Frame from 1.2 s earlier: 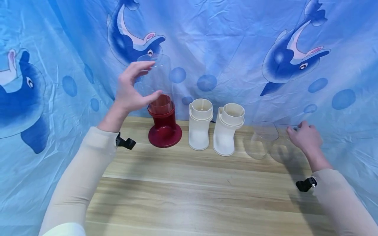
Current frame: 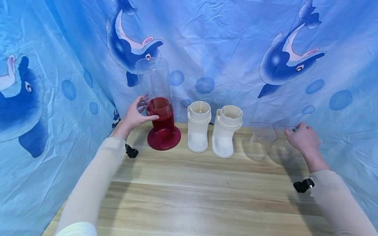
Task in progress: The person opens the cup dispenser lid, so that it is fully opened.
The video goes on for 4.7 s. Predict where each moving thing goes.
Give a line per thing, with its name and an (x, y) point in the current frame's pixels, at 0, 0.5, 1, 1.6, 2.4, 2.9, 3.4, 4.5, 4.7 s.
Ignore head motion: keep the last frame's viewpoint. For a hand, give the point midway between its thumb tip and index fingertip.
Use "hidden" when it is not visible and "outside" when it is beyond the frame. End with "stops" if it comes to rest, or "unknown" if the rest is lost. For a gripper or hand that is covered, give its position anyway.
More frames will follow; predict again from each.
red cup dispenser base: (162, 125) (162, 125) (163, 124) (163, 125) (162, 127) (163, 138) (175, 157) (208, 165) (208, 165)
clear plastic dispenser lid: (155, 85) (155, 85) (155, 85) (155, 85) (157, 86) (157, 90) (178, 105) (217, 123) (217, 123)
left hand: (148, 104) (151, 102) (151, 103) (151, 102) (152, 103) (153, 110) (171, 129) (207, 144) (208, 145)
right hand: (293, 128) (293, 128) (278, 98) (205, 79) (161, 83) (164, 86) (188, 104) (227, 126) (227, 128)

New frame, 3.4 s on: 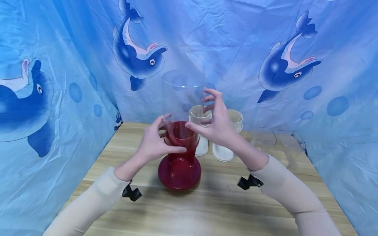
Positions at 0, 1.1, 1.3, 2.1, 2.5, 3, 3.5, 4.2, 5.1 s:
red cup dispenser base: (180, 156) (210, 166) (210, 166) (211, 167) (212, 169) (212, 167) (212, 166) (210, 168) (209, 169)
clear plastic dispenser lid: (184, 107) (219, 124) (219, 125) (220, 126) (222, 128) (222, 127) (223, 126) (222, 128) (220, 129)
left hand: (175, 130) (209, 146) (210, 147) (203, 148) (205, 151) (204, 150) (205, 147) (204, 150) (200, 148)
right hand: (192, 106) (229, 128) (229, 130) (230, 140) stops

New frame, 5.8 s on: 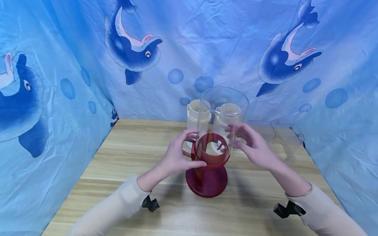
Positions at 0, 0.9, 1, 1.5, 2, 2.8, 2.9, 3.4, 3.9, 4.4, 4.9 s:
clear plastic dispenser lid: (219, 124) (219, 123) (220, 123) (219, 122) (220, 121) (221, 120) (221, 120) (219, 119) (220, 121) (228, 114) (271, 101)
right hand: (230, 139) (237, 123) (242, 114) (219, 110) (218, 111) (222, 108) (221, 108) (219, 112) (220, 113) (234, 98) (279, 90)

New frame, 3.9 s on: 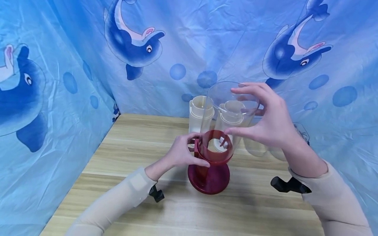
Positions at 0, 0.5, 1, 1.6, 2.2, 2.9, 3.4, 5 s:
red cup dispenser base: (211, 163) (212, 162) (211, 163) (210, 164) (205, 162) (200, 163) (196, 164) (170, 132)
clear plastic dispenser lid: (227, 119) (236, 111) (282, 98) (288, 112) (289, 117) (284, 121) (283, 124) hidden
left hand: (206, 151) (206, 150) (204, 148) (204, 150) (200, 148) (199, 142) (197, 145) (168, 110)
right hand: (227, 111) (242, 95) (292, 87) (299, 98) (300, 102) (298, 106) (297, 109) unknown

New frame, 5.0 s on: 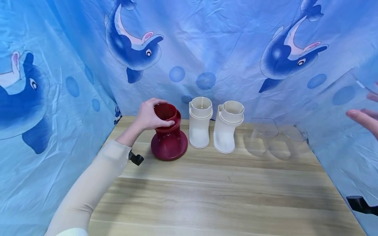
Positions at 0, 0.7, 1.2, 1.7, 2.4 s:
clear plastic dispenser lid: hidden hidden (333, 127) (322, 132) hidden
left hand: (166, 111) (166, 103) (165, 106) (165, 107) unknown

